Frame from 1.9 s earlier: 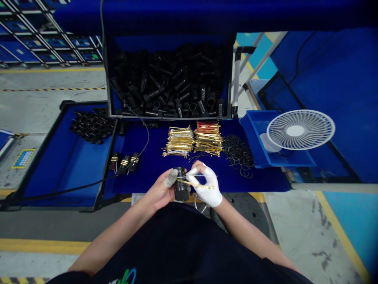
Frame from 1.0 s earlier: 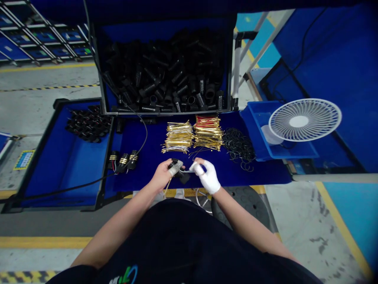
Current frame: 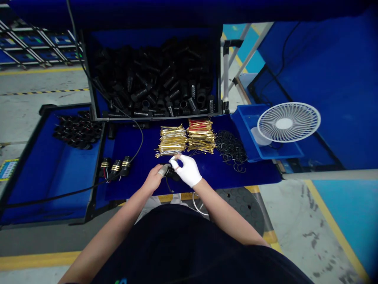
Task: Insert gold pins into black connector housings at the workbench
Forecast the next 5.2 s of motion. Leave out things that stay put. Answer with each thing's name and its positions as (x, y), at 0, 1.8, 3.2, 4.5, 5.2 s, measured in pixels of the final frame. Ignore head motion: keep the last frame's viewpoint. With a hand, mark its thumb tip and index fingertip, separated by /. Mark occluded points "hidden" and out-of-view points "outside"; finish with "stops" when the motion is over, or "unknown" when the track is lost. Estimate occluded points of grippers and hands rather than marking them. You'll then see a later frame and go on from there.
black connector housing: (171, 171) (157, 172) (163, 175) (173, 174) (171, 171)
gold pin with white wire: (168, 176) (168, 164) (172, 158) hidden hidden
gold pin with yellow wire: hidden (202, 133) (178, 161) (175, 173) (167, 175)
left hand: (167, 168)/(167, 172) (153, 158)/(161, 162) (158, 161)/(168, 162) (174, 168)/(175, 167) (172, 164)/(170, 167)
right hand: (176, 158)/(174, 161) (214, 129)/(215, 130) (189, 158)/(188, 154) (185, 172)/(188, 176) (184, 148)/(177, 160)

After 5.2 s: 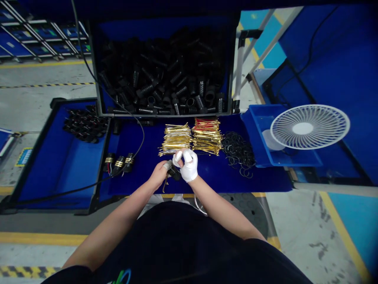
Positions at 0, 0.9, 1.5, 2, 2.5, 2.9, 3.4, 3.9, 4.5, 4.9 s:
black connector housing: (174, 171) (154, 168) (161, 166) (163, 165) (161, 162) (161, 166) (174, 173) (184, 173) (166, 168) (172, 169)
gold pin with white wire: hidden (155, 164) (165, 156) (168, 156) (172, 155) (176, 154) (186, 161) hidden hidden hidden
gold pin with yellow wire: (169, 176) (156, 167) (166, 158) (169, 157) (173, 156) (177, 155) (188, 161) hidden hidden hidden
gold pin with red wire: hidden (203, 123) (220, 114) (185, 151) (177, 157) (183, 159) (197, 167) (179, 175) (168, 170) (168, 176)
left hand: (174, 164)/(172, 167) (146, 151)/(158, 160) (153, 154)/(163, 156) (157, 151)/(166, 153) (170, 162)/(169, 155) (166, 159)/(168, 155) (175, 170)/(172, 159) (177, 168)/(176, 158) (172, 162)/(170, 162) (177, 162)/(175, 166)
right hand: (188, 150)/(180, 161) (201, 127)/(201, 125) (238, 108)/(234, 112) (196, 145)/(196, 146) (175, 169)/(175, 167) (199, 151)/(194, 147) (183, 167)/(186, 169) (188, 164)/(190, 167) (197, 165)/(195, 173) (205, 150)/(195, 160)

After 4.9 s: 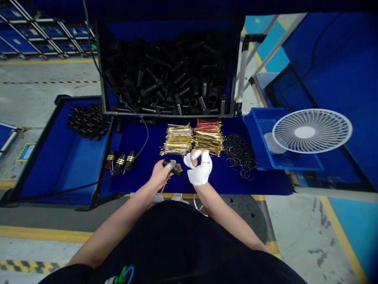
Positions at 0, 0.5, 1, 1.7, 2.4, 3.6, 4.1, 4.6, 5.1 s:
black connector housing: (173, 168) (175, 169) (170, 156) (161, 155) (172, 147) (185, 168) (185, 161) (193, 162) (196, 165)
gold pin with white wire: hidden hidden (183, 148) (175, 142) hidden hidden hidden hidden hidden
gold pin with yellow wire: hidden hidden (186, 149) (176, 145) hidden hidden hidden hidden hidden
gold pin with red wire: (168, 175) (170, 175) (190, 149) (177, 149) hidden hidden hidden hidden hidden
black retaining ring: hidden hidden hidden hidden hidden (210, 164) (194, 164) stops
left hand: (178, 161)/(176, 165) (177, 162)/(172, 166) (181, 161)/(170, 149) (163, 147)/(158, 140) (172, 134)/(172, 133) (189, 160)/(191, 160) (194, 167)/(187, 150) (195, 161)/(195, 148) (198, 165)/(193, 149)
right hand: (206, 150)/(196, 160) (180, 151)/(175, 160) unknown

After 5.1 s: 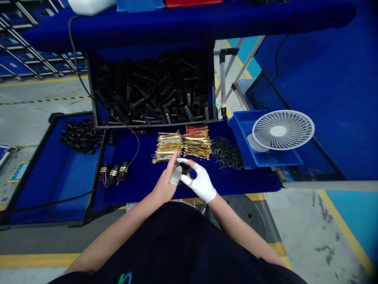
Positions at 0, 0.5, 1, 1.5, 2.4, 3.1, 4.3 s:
black connector housing: (182, 170) (166, 179) (163, 177) (161, 177) hidden (181, 181) (176, 169)
black retaining ring: (193, 172) (193, 172) (193, 172) (181, 179) (175, 174) (183, 181) hidden
left hand: (182, 170)/(179, 155) (161, 164)/(177, 171) (163, 169)/(164, 170) (160, 169)/(162, 170) unknown
right hand: (179, 177)/(178, 163) (182, 174)/(179, 169) (182, 175)/(179, 172) (185, 176)/(183, 174) (183, 174)/(179, 172) (181, 187)/(181, 170) (209, 161)/(209, 161)

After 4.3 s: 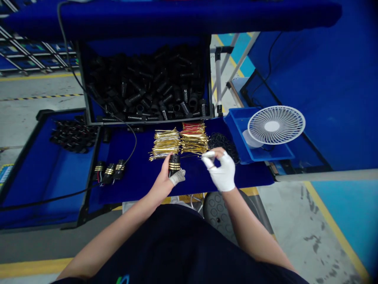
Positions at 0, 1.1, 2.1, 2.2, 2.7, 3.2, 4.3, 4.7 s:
black connector housing: (174, 165) (185, 178) (129, 164) (125, 158) (126, 168) stops
black connector housing: (136, 129) (136, 129) (136, 129) (136, 129) (130, 135) (132, 139) (144, 169) (143, 177)
black retaining ring: (201, 158) (183, 181) hidden hidden hidden hidden hidden hidden
black plastic insert tube: hidden hidden hidden hidden hidden (178, 107) (142, 163) (144, 165)
left hand: (184, 171)/(172, 153) (182, 194)/(188, 163) (143, 167)/(138, 162) (137, 162)/(133, 153) (137, 137)/(135, 126) (131, 138)/(129, 134) (152, 167)/(149, 161) (140, 161)/(154, 163)
right hand: (207, 156)/(206, 156) (180, 184)/(182, 167) (181, 165)/(179, 165) (176, 153)/(173, 151) (158, 130)/(157, 131) (179, 113)/(177, 114) (150, 171)/(156, 173) (168, 159)/(167, 152)

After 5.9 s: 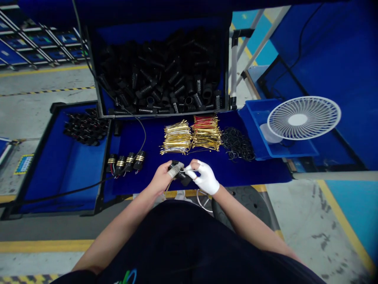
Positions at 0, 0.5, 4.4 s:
gold pin with white wire: (178, 173) (168, 180) hidden
left hand: (181, 167)/(182, 169) (177, 167)/(176, 172) (180, 166)/(182, 158)
right hand: (188, 170)/(189, 175) (201, 155)/(191, 167) (185, 167)/(189, 171)

